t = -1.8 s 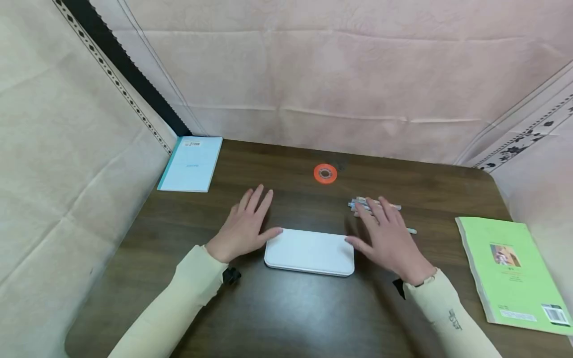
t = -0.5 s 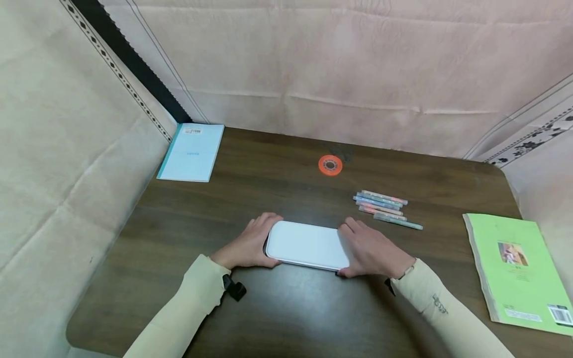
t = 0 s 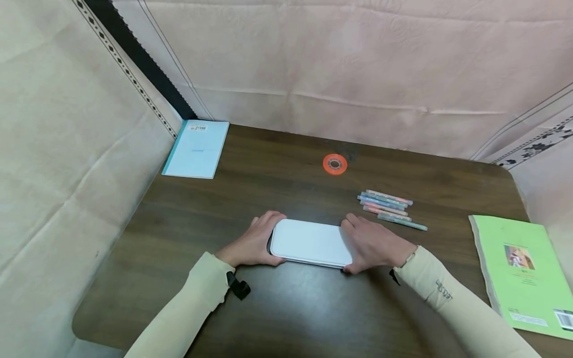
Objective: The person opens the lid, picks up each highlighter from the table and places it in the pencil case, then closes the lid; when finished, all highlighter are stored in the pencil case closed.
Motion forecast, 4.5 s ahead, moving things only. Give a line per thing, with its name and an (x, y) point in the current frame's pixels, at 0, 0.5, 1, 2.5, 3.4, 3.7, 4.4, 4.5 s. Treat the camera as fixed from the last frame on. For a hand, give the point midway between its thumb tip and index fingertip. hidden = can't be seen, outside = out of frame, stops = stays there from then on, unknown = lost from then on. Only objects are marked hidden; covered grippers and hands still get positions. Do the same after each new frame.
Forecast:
white pencil case: (312, 243) (313, 244) (318, 236) stops
pink highlighter: (389, 197) (389, 197) (389, 197) (392, 195) (367, 198) (335, 220) (324, 229) (323, 231)
right hand: (342, 252) (342, 250) (360, 212) (412, 204) (391, 208) (359, 225) (345, 236) (345, 236)

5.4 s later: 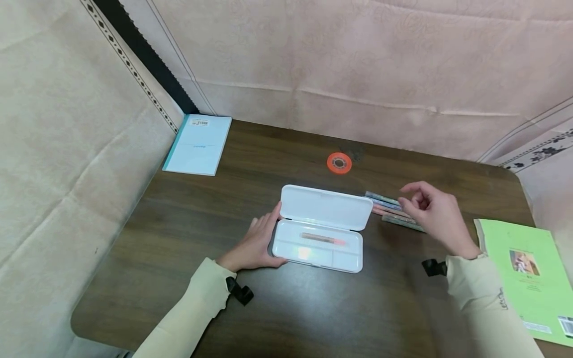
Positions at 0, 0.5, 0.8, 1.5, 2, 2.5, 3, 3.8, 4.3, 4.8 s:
green highlighter: (388, 200) (388, 200) (388, 200) (389, 199) (392, 193) (379, 189) (350, 213) (333, 233) stops
right hand: (399, 199) (413, 197) (410, 206) (408, 209) (412, 205) (402, 201) (372, 221) (354, 239) (355, 237) (380, 225)

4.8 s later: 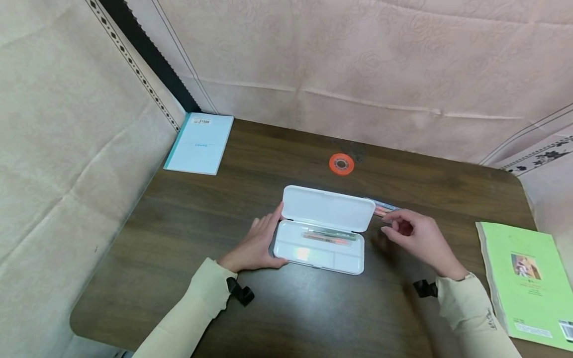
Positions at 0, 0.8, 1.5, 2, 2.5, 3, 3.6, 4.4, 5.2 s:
green highlighter: (409, 226) (409, 226) (408, 226) (407, 227) (409, 222) (399, 219) (356, 227) (334, 244) (333, 244)
right hand: (382, 227) (422, 229) (420, 233) (420, 234) (423, 231) (411, 226) (366, 233) (345, 247) (373, 229)

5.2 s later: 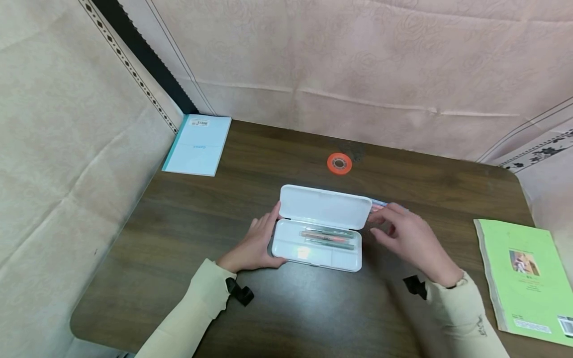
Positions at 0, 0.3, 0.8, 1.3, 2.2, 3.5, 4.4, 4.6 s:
pink highlighter: (393, 216) (393, 216) (393, 216) (393, 216) (392, 221) (349, 234) (332, 239) (331, 240)
right hand: (370, 228) (402, 212) (423, 218) (414, 225) (409, 230) (366, 240) (349, 245) (352, 243)

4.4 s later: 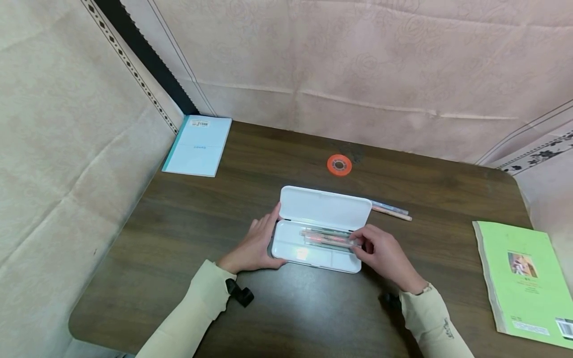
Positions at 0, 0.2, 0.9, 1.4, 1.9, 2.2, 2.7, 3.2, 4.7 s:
pink highlighter: (389, 212) (389, 212) (389, 212) (389, 212) (389, 212) (390, 212) (389, 214) (389, 214) (368, 218)
right hand: (349, 246) (352, 244) (396, 223) (415, 220) (411, 219) (408, 220) (406, 222) (406, 224) (384, 227)

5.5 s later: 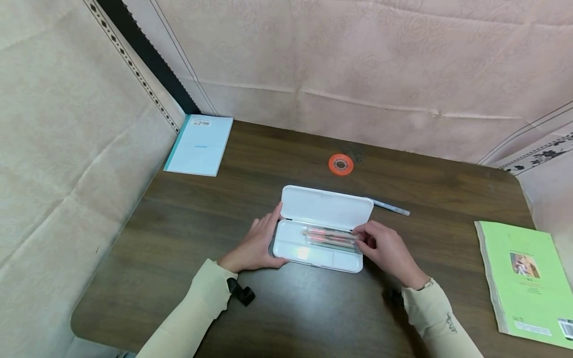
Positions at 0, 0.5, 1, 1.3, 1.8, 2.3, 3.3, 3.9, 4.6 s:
blue highlighter: (389, 207) (389, 207) (389, 207) (389, 207) (389, 206) (388, 208) (391, 194) (337, 227) (308, 253)
right hand: (353, 241) (360, 235) (392, 215) (400, 211) (404, 213) (402, 216) (408, 207) (357, 236) (323, 258)

